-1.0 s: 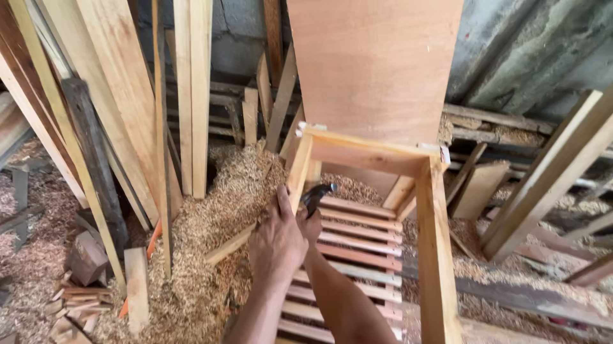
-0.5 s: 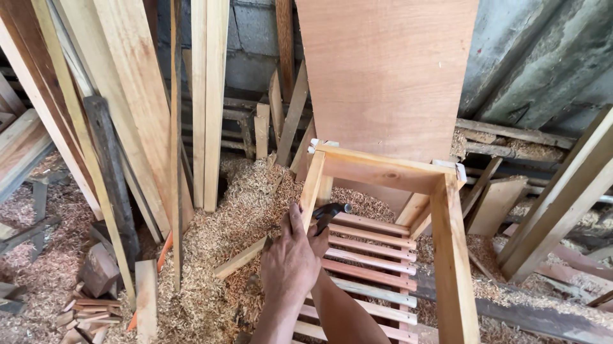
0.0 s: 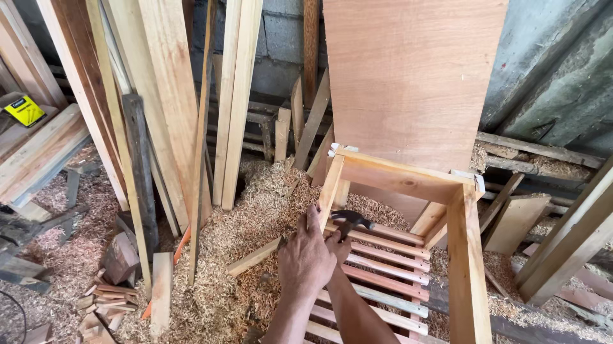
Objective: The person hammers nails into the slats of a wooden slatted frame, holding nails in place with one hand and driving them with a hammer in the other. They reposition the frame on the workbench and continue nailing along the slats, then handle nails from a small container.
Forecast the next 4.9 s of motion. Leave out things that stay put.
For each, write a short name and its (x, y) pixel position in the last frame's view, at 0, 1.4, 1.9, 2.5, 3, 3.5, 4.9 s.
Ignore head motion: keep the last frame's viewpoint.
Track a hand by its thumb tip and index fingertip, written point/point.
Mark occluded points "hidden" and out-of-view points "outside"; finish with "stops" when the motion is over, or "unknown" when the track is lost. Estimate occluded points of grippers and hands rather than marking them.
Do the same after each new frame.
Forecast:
black claw hammer: (348, 224) (341, 219) (341, 221) (341, 220) (344, 280) hidden (345, 286)
left hand: (326, 238)/(304, 208) (318, 241)/(307, 207) (325, 236)/(306, 207) (317, 241)/(304, 205) (322, 242)/(309, 198) (348, 237)/(347, 217) outside
right hand: (337, 229)/(328, 228) (325, 219)/(323, 221) (320, 215)/(316, 216) (322, 223)/(325, 221) (325, 289)/(357, 274) (339, 287)/(351, 258) outside

